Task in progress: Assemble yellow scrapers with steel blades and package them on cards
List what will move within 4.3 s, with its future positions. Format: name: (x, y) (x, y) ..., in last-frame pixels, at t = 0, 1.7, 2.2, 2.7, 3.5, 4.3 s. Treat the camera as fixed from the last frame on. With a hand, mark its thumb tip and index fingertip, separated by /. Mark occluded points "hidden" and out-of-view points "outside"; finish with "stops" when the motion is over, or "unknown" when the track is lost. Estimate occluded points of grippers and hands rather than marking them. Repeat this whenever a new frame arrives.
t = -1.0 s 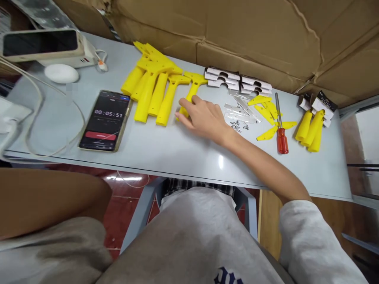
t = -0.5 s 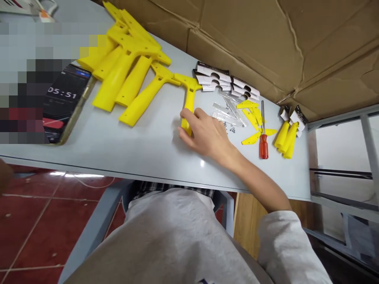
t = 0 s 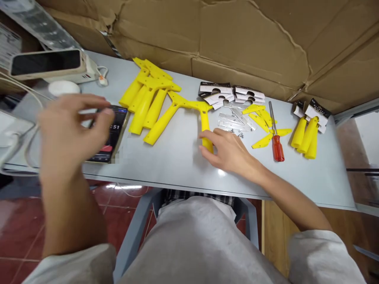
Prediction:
yellow plastic scraper handle: (205, 125) (212, 133) (204, 126) (198, 125) (207, 137) (213, 139)
right hand: (200, 146)/(198, 138) (212, 151)/(206, 143) (198, 144)/(196, 130) (230, 122)/(226, 111) (255, 111)/(243, 104) (257, 124)/(251, 123)

